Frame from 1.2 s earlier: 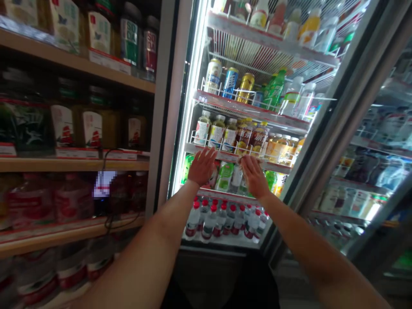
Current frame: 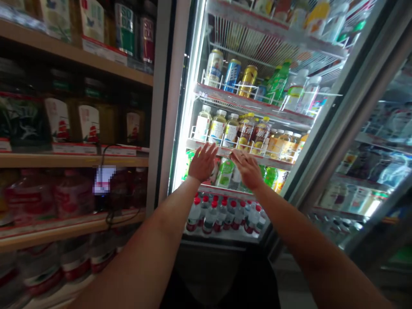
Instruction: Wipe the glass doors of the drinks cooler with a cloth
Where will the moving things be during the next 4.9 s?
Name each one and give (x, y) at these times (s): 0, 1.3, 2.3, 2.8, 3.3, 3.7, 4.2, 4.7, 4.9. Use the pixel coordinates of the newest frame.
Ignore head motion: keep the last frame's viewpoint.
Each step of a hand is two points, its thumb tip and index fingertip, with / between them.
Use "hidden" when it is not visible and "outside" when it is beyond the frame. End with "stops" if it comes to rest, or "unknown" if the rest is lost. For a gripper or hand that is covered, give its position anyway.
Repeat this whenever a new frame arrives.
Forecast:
small brownish cloth: (236, 156) (258, 192) (224, 165) (233, 134) (233, 154) (231, 152) (232, 168) (239, 172) (243, 155)
left hand: (213, 161)/(219, 148) (212, 161)/(218, 148) (214, 161)/(218, 149) (213, 161)/(218, 149) (213, 161)/(218, 148) (235, 167)/(236, 151) (230, 174)/(239, 171) (234, 177)/(249, 171) (237, 164)/(250, 153)
right hand: (239, 165)/(229, 155) (259, 197)/(249, 193) (225, 175)/(216, 168) (235, 141)/(225, 133) (235, 159)/(226, 153) (233, 162)/(230, 148) (249, 171)/(266, 148) stops

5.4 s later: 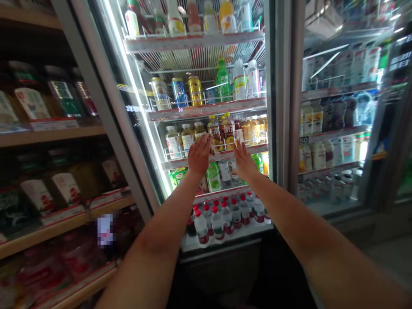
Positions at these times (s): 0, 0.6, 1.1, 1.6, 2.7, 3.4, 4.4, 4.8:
small brownish cloth: (207, 142) (210, 152) (205, 149) (210, 157) (216, 175) (207, 142) (179, 147) (189, 167)
left hand: (208, 149)/(213, 137) (211, 161)/(217, 152) (204, 161)/(212, 148) (208, 168)/(217, 155) (215, 181)/(225, 173) (207, 154)/(215, 141) (179, 159)/(185, 144) (188, 175)/(197, 165)
right hand: (233, 172)/(233, 143) (232, 170)/(232, 144) (233, 171)/(234, 143) (233, 160)/(234, 143) unknown

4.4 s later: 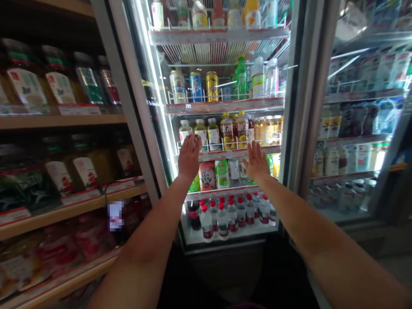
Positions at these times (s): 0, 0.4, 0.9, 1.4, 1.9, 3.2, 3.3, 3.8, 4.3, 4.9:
small brownish cloth: (195, 141) (202, 161) (209, 169) (208, 162) (198, 138) (225, 128) (230, 139) (229, 161) (229, 168) (227, 162)
left hand: (194, 152)/(201, 138) (201, 169)/(210, 160) (209, 177)/(219, 172) (207, 170)/(217, 163) (197, 148)/(207, 140) (226, 137)/(234, 129) (229, 148)/(237, 141) (230, 168)/(238, 163) (229, 176)/(236, 172) (227, 168)/(236, 164)

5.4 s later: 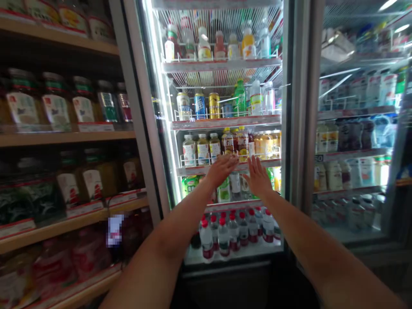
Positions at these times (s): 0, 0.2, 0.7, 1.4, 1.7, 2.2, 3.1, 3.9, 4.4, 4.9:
small brownish cloth: (230, 160) (221, 146) (218, 159) (225, 193) (226, 172) (219, 180) (216, 181) (221, 182) (219, 177) (219, 165)
left hand: (229, 168)/(240, 162) (222, 157)/(229, 148) (217, 168)/(226, 159) (225, 198)/(235, 194) (221, 180)/(230, 168) (210, 187)/(212, 173) (210, 171)/(207, 158) stops
right hand: (244, 174)/(249, 157) (244, 173)/(249, 157) (244, 173)/(249, 157) (244, 173)/(249, 156) (231, 182)/(224, 168) (225, 187)/(216, 184) (223, 188)/(211, 185) (226, 190)/(215, 187) (226, 184)/(214, 181) (226, 172)/(214, 164)

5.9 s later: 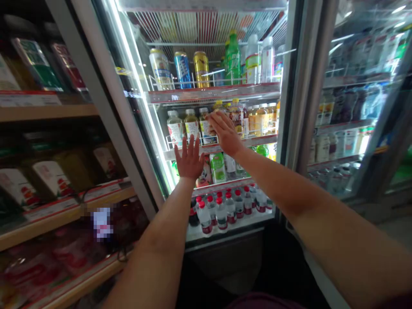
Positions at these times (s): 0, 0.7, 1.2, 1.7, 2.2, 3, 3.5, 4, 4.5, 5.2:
small brownish cloth: (212, 120) (215, 133) (218, 136) (219, 162) (217, 161) (214, 150) (209, 136) (207, 119) (211, 132) (214, 167)
right hand: (217, 131)/(206, 116) (219, 142)/(207, 132) (223, 145)/(212, 135) (225, 172)/(214, 167) (224, 172)/(213, 166) (221, 160)/(210, 152) (215, 144)/(202, 136) (211, 127)/(200, 119) (218, 142)/(206, 134) (222, 172)/(207, 168)

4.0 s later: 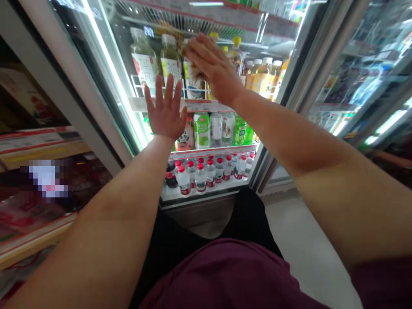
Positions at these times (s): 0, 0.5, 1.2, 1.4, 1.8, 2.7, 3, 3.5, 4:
small brownish cloth: (193, 52) (197, 77) (196, 128) (198, 120) (210, 98) (193, 58) (177, 32) (168, 37) (191, 69)
right hand: (198, 68)/(182, 49) (206, 94)/(190, 78) (206, 136)/(188, 128) (208, 131)/(190, 122) (214, 118)/(202, 100) (204, 83)/(188, 53) (189, 63)/(166, 25) (181, 57)/(156, 35) (202, 86)/(182, 69)

